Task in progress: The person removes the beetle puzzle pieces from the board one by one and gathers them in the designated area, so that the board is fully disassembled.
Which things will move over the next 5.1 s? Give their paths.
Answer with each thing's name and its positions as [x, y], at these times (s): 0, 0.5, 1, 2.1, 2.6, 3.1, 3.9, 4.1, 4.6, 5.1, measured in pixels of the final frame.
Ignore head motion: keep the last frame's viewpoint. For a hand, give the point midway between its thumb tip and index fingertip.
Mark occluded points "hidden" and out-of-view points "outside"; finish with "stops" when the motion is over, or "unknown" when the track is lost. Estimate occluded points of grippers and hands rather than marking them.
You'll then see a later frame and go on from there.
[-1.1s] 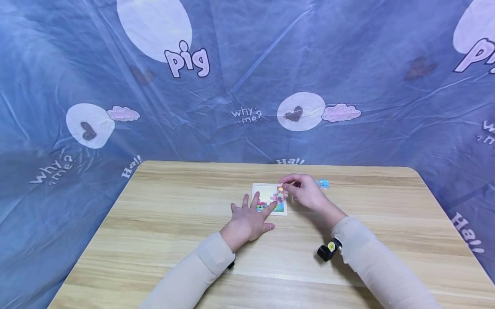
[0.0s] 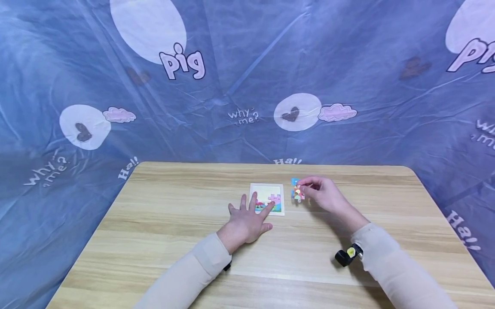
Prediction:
red and yellow puzzle piece: [299, 194] [306, 196] stops
right hand: [305, 188] [313, 189] [315, 190] [316, 189] [316, 189] [316, 189] [315, 193] [315, 193] [314, 192] [291, 197]

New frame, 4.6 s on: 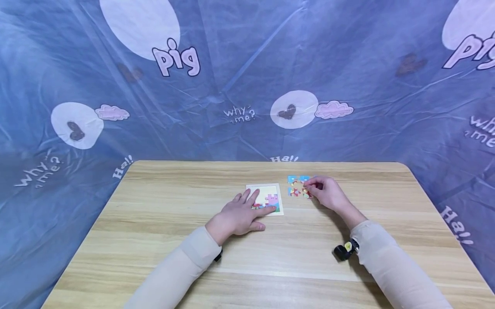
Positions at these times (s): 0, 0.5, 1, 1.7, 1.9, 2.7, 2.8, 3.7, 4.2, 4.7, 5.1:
pink puzzle piece: [271, 198] [271, 198] [271, 198] [270, 199] [270, 200] [271, 200] [271, 200] [274, 198] [277, 200] [280, 202] [289, 200]
right hand: [311, 187] [289, 193] [277, 195] [275, 198] [275, 199] [276, 198] [276, 198] [279, 195] [284, 197] [286, 200] [294, 198]

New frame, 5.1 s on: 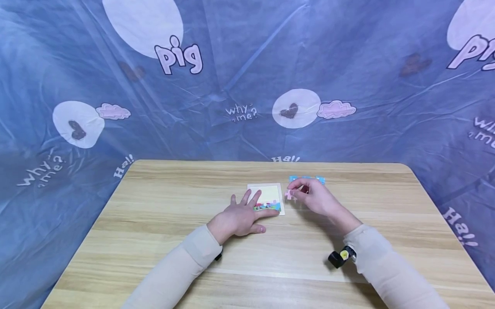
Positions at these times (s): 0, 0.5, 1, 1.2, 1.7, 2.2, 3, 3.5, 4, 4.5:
pink puzzle piece: [291, 194] [308, 193] [316, 192] [321, 192] stops
right hand: [296, 193] [313, 191] [324, 190] [326, 190] [329, 191] [328, 192] [327, 191] [328, 189] [327, 189] [331, 182]

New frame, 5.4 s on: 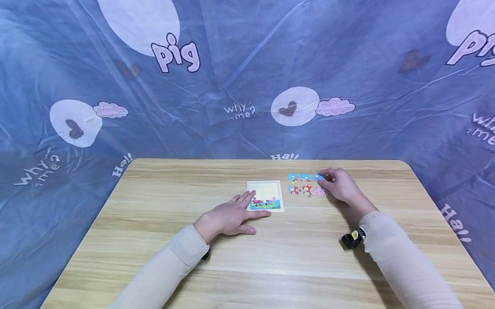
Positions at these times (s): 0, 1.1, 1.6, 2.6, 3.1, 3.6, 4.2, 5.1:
right hand: [326, 178] [305, 184] [285, 189] [264, 195] [261, 198] stops

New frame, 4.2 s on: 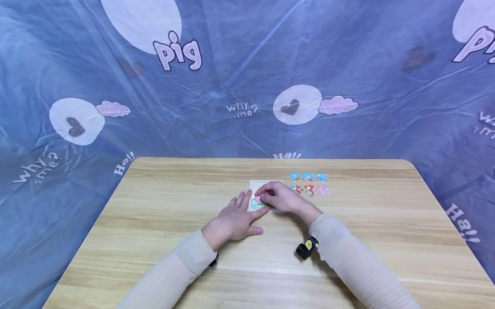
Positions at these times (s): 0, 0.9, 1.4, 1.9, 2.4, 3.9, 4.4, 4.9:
red, green and blue corner puzzle piece: [257, 203] [257, 203] [257, 203] [263, 199] [271, 198] [295, 206] stops
right hand: [263, 198] [262, 198] [261, 198] [267, 193] [276, 193] [301, 200] stops

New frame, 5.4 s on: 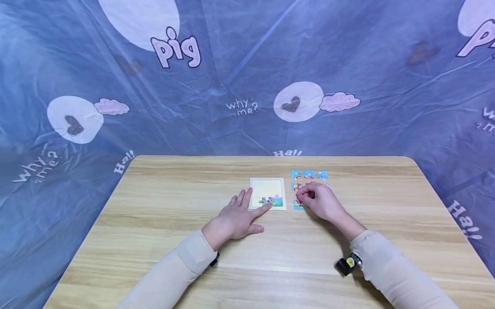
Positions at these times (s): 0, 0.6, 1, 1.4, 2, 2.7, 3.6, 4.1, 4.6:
right hand: [304, 198] [303, 200] [303, 201] [304, 200] [303, 199] [295, 195] [274, 199] stops

